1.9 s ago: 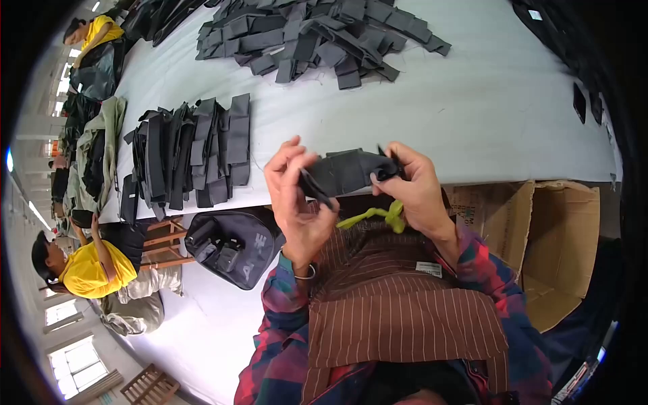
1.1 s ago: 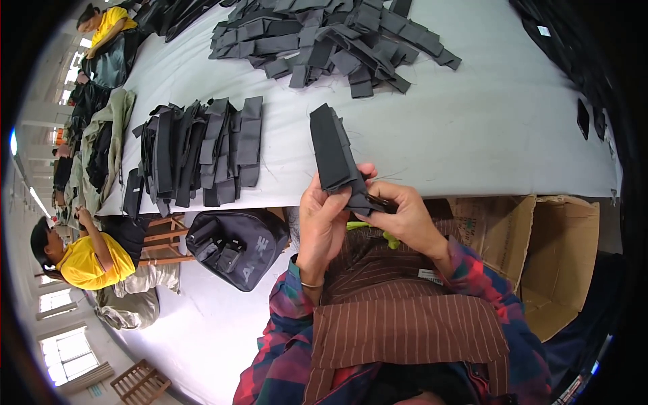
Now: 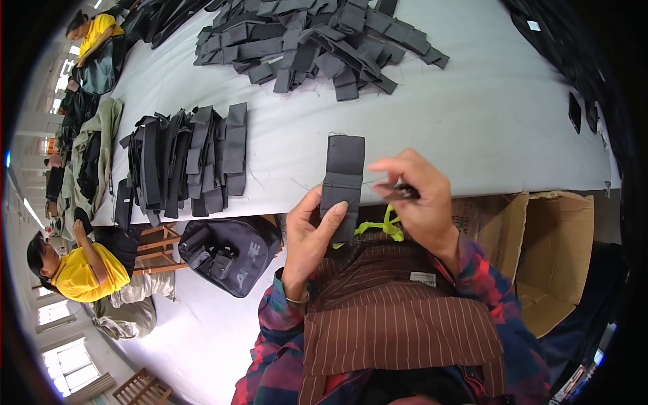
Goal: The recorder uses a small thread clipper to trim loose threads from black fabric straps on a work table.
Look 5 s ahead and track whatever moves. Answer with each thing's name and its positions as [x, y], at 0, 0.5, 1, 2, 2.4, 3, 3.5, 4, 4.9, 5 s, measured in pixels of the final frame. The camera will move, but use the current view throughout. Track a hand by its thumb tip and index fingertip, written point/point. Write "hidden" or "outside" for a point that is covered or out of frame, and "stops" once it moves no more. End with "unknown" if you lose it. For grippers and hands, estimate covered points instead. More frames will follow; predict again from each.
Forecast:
black fabric strap with loops: [342, 187] [342, 148] [344, 175] [331, 173] [336, 174] [337, 179] [334, 170] [318, 173] stops
thread clipper with green cord: [399, 191] [382, 227] [378, 225] [373, 187] [357, 194] [393, 179] [383, 202] [381, 182] [365, 181] [365, 181]
left hand: [344, 205]/[344, 190] [344, 192]/[326, 172] [343, 192]/[338, 178] [340, 193]/[334, 190] [346, 198]/[340, 192] [343, 198]/[337, 192] [318, 179]/[327, 164] [317, 184]/[308, 167] [329, 193]/[302, 167] [330, 194]/[302, 167]
right hand: [377, 185]/[376, 160] [384, 211]/[363, 200] [376, 218]/[358, 209] [371, 191]/[373, 181] [367, 198]/[365, 188] [381, 184]/[382, 175] [385, 203]/[387, 200] [374, 192]/[375, 174] stops

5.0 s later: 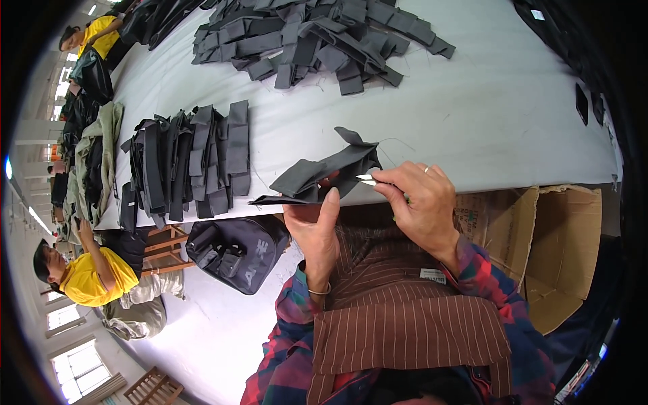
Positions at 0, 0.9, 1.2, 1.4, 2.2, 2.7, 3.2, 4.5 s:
black fabric strap with loops: [319, 174] [324, 182] [325, 183] [321, 183] [323, 182] [318, 169] [345, 186] [357, 194]
thread clipper with green cord: [372, 179] [354, 180] [354, 178] [361, 176] [354, 180] [368, 173] [372, 169] [372, 166]
left hand: [335, 193]/[306, 166] [348, 202]/[312, 177] [353, 202]/[317, 177] [347, 200]/[319, 177] [347, 199]/[323, 179] [340, 183]/[321, 161] [345, 191]/[340, 171] [361, 196]/[344, 178]
right hand: [381, 185]/[382, 176] [361, 184]/[363, 181] [363, 180]/[365, 179] [370, 180]/[371, 177] [365, 186]/[367, 181] [378, 175]/[377, 170] [375, 176]/[374, 161] [377, 169]/[375, 159]

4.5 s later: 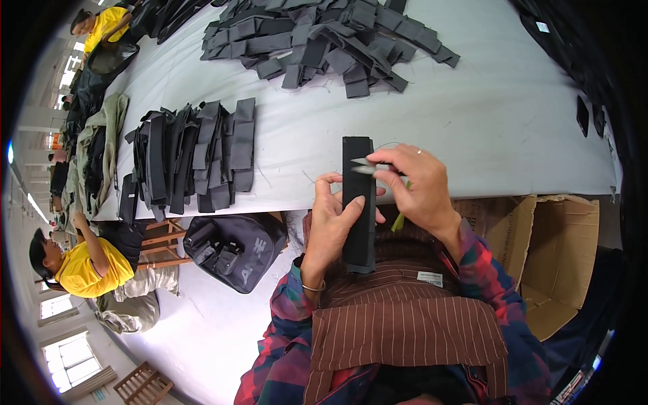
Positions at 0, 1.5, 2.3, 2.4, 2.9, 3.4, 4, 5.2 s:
black fabric strap with loops: [359, 194] [359, 207] [348, 191] [353, 199] [362, 203] [354, 197] [354, 198] [364, 207]
thread clipper with green cord: [376, 167] [388, 151] [376, 190] [372, 188] [358, 189] [367, 213] [366, 215] [369, 192]
left hand: [363, 196]/[347, 179] [360, 216]/[354, 169] [349, 193]/[337, 156] [352, 194]/[339, 156] [361, 199]/[350, 158] [352, 193]/[344, 157] [348, 194]/[340, 157] [359, 206]/[345, 155]
right hand: [380, 171]/[378, 161] [384, 157]/[383, 146] [369, 203]/[367, 189] [368, 197]/[369, 183] [366, 191]/[368, 185] [375, 216]/[375, 207] [372, 219]/[376, 211] [372, 192]/[379, 189]

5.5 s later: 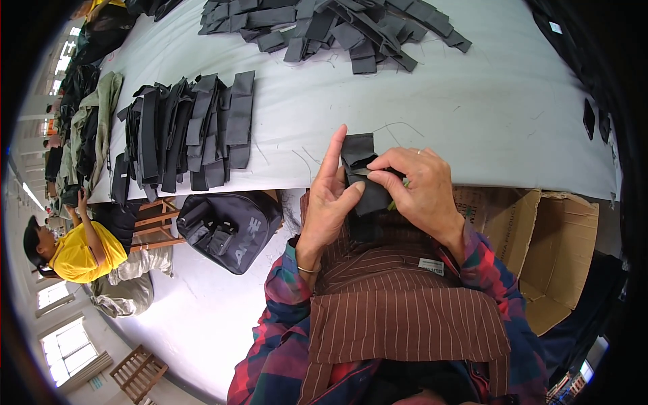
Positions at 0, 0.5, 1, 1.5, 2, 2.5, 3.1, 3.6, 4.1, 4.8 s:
black fabric strap with loops: [368, 187] [368, 188] [368, 195] [348, 186] [353, 189] [360, 193] [365, 194] [368, 189] stops
thread clipper with green cord: [373, 172] [372, 172] [393, 155] [403, 164] [387, 174] [382, 170] [383, 183] [377, 163] [375, 166] [375, 170]
left hand: [362, 188]/[341, 130] [364, 187]/[341, 129] [360, 193]/[364, 171] [341, 190]/[344, 141] [346, 192]/[350, 143] [353, 197]/[358, 150] [357, 183]/[361, 155] [357, 174]/[373, 174] [357, 176]/[372, 178] [357, 178]/[371, 182]
right hand: [375, 174]/[383, 171] [377, 173]/[384, 169] [379, 164]/[378, 152] [399, 166]/[394, 153] [386, 174]/[386, 166] [392, 167]/[381, 156] [390, 184]/[379, 172] [390, 166]/[384, 153] [394, 162]/[382, 156] [398, 167]/[383, 164]

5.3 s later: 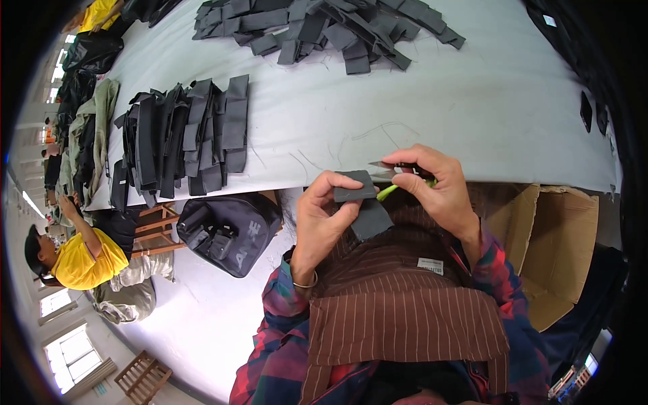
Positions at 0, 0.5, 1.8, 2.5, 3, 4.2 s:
black fabric strap with loops: [364, 205] [343, 177] [321, 158] [309, 158] [322, 157] [338, 151]
thread clipper with green cord: [399, 170] [398, 198] [377, 177] [376, 176] [374, 184] [376, 196]
left hand: [358, 199]/[357, 183] [357, 198]/[352, 191] [350, 173]/[329, 179] [342, 170]/[330, 183] [339, 170]/[322, 175] [346, 173]/[331, 160]
right hand: [399, 176]/[391, 160] [400, 205]/[396, 186] [376, 184]/[377, 171] [368, 179]/[373, 165] [371, 190]/[371, 175] [368, 196]/[363, 188]

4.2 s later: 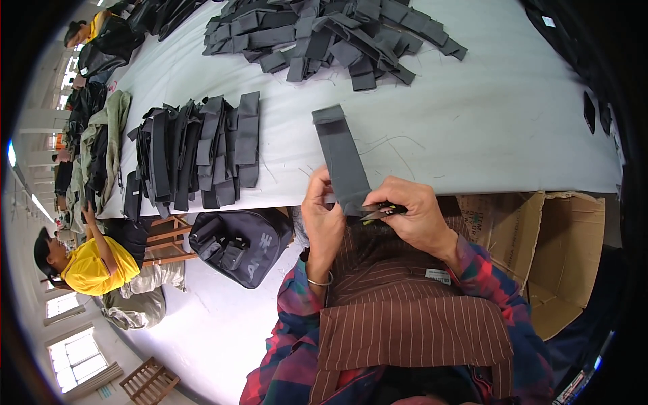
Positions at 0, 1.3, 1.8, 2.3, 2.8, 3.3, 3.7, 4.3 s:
black fabric strap with loops: [344, 167] [359, 173] [369, 175] [373, 167] [371, 176] [353, 180] [372, 153] [365, 169]
thread clipper with green cord: [382, 211] [392, 182] [370, 191] [405, 149] [410, 137] [460, 131] [398, 171] [397, 173]
left hand: [352, 188]/[338, 176] [361, 196]/[360, 180] [369, 203]/[371, 189] [373, 210]/[375, 196] [366, 216]/[368, 202] [346, 216]/[346, 198] [375, 206]/[380, 181] [367, 171]/[347, 140]
right hand: [374, 211]/[369, 204] [388, 186]/[389, 174] [382, 194]/[381, 183] [389, 170]/[398, 134] [394, 141]/[394, 119] [435, 135]/[432, 136] [382, 177]/[390, 137] [382, 182]/[379, 156]

